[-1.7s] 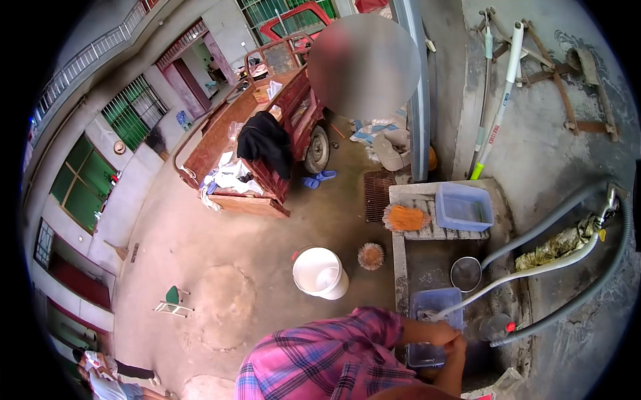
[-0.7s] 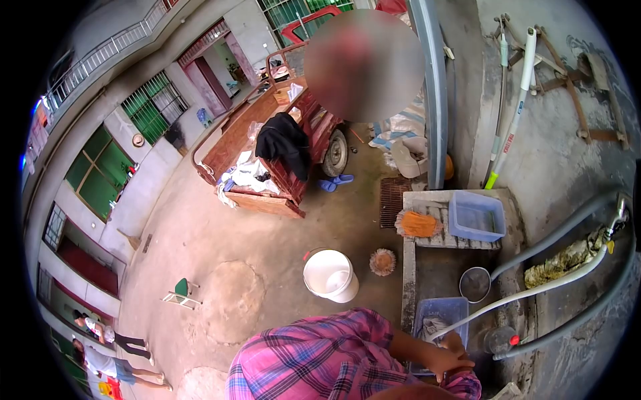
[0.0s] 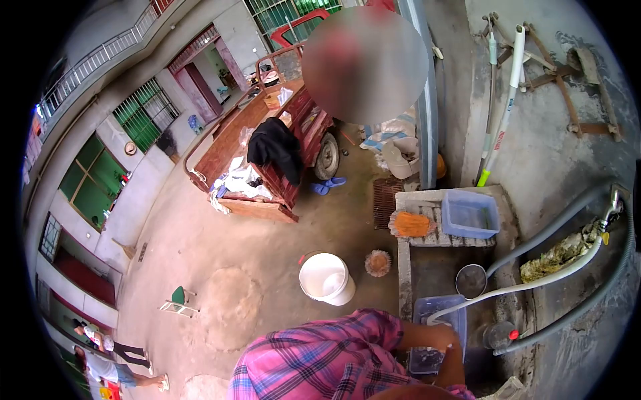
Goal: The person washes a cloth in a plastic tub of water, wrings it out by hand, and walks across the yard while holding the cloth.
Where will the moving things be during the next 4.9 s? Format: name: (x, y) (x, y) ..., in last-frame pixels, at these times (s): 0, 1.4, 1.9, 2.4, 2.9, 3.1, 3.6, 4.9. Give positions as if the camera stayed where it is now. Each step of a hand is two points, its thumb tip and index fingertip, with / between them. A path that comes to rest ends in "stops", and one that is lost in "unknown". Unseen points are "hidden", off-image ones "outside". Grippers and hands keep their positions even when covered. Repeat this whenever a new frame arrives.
grey cloth: (427, 325) hidden (443, 331) (448, 328) (443, 313) (443, 316) (441, 333) (448, 337)
white hose: (523, 287) (523, 287) (523, 287) (533, 286) (528, 277) (526, 280) (514, 302) (514, 302)
left hand: (440, 349)/(452, 343) (457, 337)/(455, 337) (435, 325)/(433, 324) (428, 321)/(428, 314) (426, 314)/(430, 309) (426, 316)/(429, 311) (429, 344)/(431, 343) (457, 329)/(457, 335)
right hand: (452, 328)/(450, 330) (429, 335)/(441, 312) (437, 341)/(450, 330) (432, 328)/(444, 316) (433, 319)/(438, 308) (430, 332)/(436, 324) (440, 350)/(446, 346) (433, 337)/(443, 330)

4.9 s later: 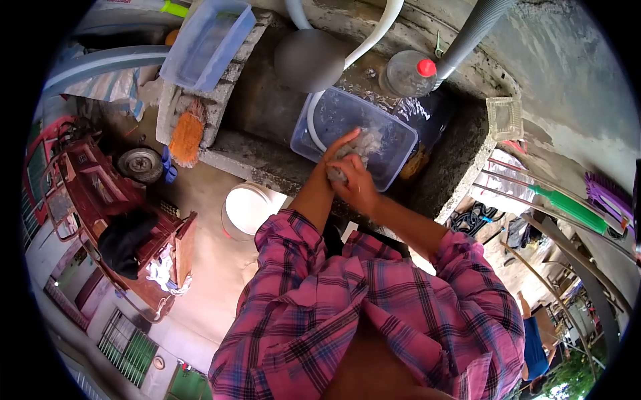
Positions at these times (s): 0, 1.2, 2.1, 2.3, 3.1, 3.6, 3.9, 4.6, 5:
grey cloth: (355, 155) (343, 159) (355, 141) (364, 138) (340, 137) (347, 169) (361, 155) (344, 123) (338, 134)
left hand: (353, 132)/(364, 131) (339, 125)/(351, 131) (311, 134)/(301, 113) (300, 130)/(301, 108) (362, 160)/(353, 154) (348, 127)/(365, 131) (345, 133)/(347, 134) (340, 163)/(337, 156) (334, 165)/(336, 158)
right hand: (340, 179)/(338, 163) (346, 184)/(344, 165) (403, 147)/(414, 147) (431, 149)/(438, 150) (372, 154)/(366, 139) (343, 199)/(344, 176) (376, 149)/(384, 146) (351, 133)/(348, 119) (349, 142)/(348, 129)

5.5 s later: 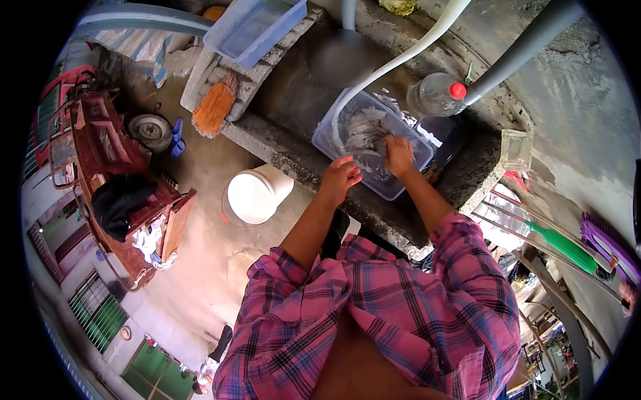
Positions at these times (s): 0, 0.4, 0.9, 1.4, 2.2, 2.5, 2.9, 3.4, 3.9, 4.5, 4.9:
grey cloth: (367, 132) (365, 132) (355, 178) (366, 164) (363, 140) (356, 173) (358, 163) (368, 136) (373, 144) (366, 166) (367, 144)
left hand: (353, 163)/(352, 157) (360, 161)/(358, 156) (359, 136)/(375, 142) (362, 145)/(369, 143) (354, 146)/(347, 147) (352, 132)/(372, 133) (356, 141)/(365, 139) (354, 141)/(340, 137) (358, 145)/(356, 148) (361, 142)/(369, 144) (355, 144)/(339, 140)
right hand: (386, 153)/(384, 140) (379, 159)/(381, 153) (352, 215)/(347, 185) (375, 149)/(381, 140) (384, 162)/(389, 150) (354, 205)/(353, 178) (355, 168)/(358, 156) (385, 155)/(395, 149) (383, 169)/(386, 154) (372, 153)/(380, 146) (383, 157)/(390, 149)

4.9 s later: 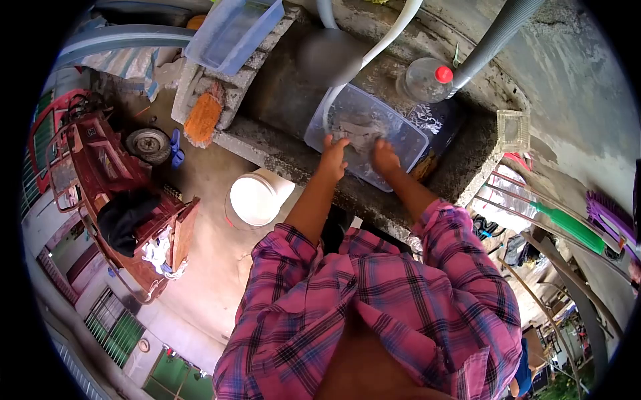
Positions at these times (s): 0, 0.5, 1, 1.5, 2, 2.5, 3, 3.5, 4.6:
grey cloth: (360, 137) (352, 169) (363, 150) (359, 137) (357, 150) (358, 136) (349, 174) (368, 145) (358, 158)
left hand: (347, 139)/(331, 136) (351, 128)/(368, 134) (352, 134)/(354, 130) (349, 142)/(339, 140) (347, 140)/(358, 143) (347, 140)/(335, 135) (351, 132)/(366, 142) (344, 133)/(348, 131) (352, 136)/(359, 136)
right hand: (378, 149)/(385, 140) (351, 205)/(349, 179) (375, 139)/(382, 129) (386, 146)/(387, 138) (341, 180)/(338, 172) (379, 152)/(386, 143) (346, 208)/(341, 190) (389, 132)/(397, 125) (366, 149)/(370, 138)

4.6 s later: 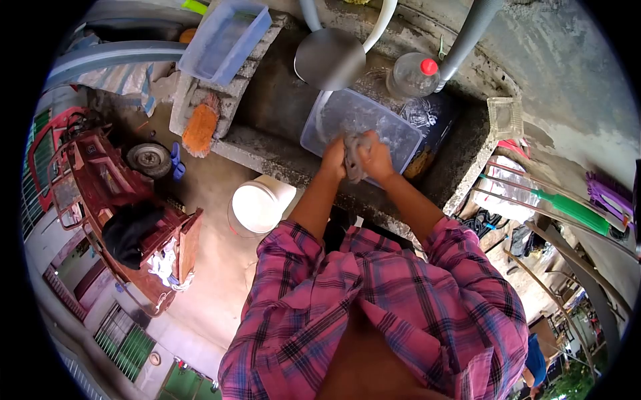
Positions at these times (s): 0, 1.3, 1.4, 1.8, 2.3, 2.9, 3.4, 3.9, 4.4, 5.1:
grey cloth: (354, 157) (368, 150) (364, 140) (355, 139) (355, 161) (355, 147) (357, 157) (342, 169) (338, 172) (375, 171)
left hand: (345, 136)/(353, 135) (348, 133)/(352, 132) (346, 135)/(339, 130) (344, 139)/(342, 141) (350, 145)/(355, 138) (346, 140)/(351, 148) (342, 136)/(366, 137) (325, 158)/(347, 148) (323, 164)/(348, 150) (382, 184)/(388, 172)
right hand: (360, 147)/(363, 136) (382, 130)/(389, 124) (384, 130)/(391, 125) (370, 151)/(370, 137) (355, 161)/(357, 147) (368, 154)/(368, 143) (399, 77)/(403, 57) unknown

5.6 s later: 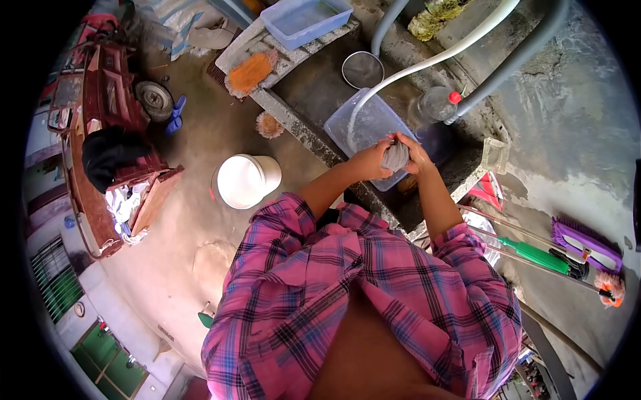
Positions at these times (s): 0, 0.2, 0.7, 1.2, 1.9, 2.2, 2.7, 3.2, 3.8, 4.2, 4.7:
grey cloth: (395, 156) (390, 150) (351, 147) (340, 152) (371, 141) (370, 142) (371, 143) (371, 162) (373, 171) hidden hidden
white hose: (441, 58) (441, 58) (432, 32) (419, 47) (424, 58) stops
left hand: (392, 172)/(390, 142) (390, 155)/(381, 138) (340, 146)/(350, 149) (330, 151)/(341, 154) (371, 162)/(360, 147) (368, 157)/(354, 135) (373, 140)/(365, 134) (403, 190)/(400, 183) (403, 188)/(403, 180) stops
right hand: (396, 134)/(393, 137) (404, 122)/(398, 123) (382, 29)/(370, 33) (385, 36)/(373, 39) (365, 127)/(368, 123) (375, 125)/(377, 122) (371, 121)/(360, 127) (341, 151)/(358, 158) (343, 162)/(360, 167) stops

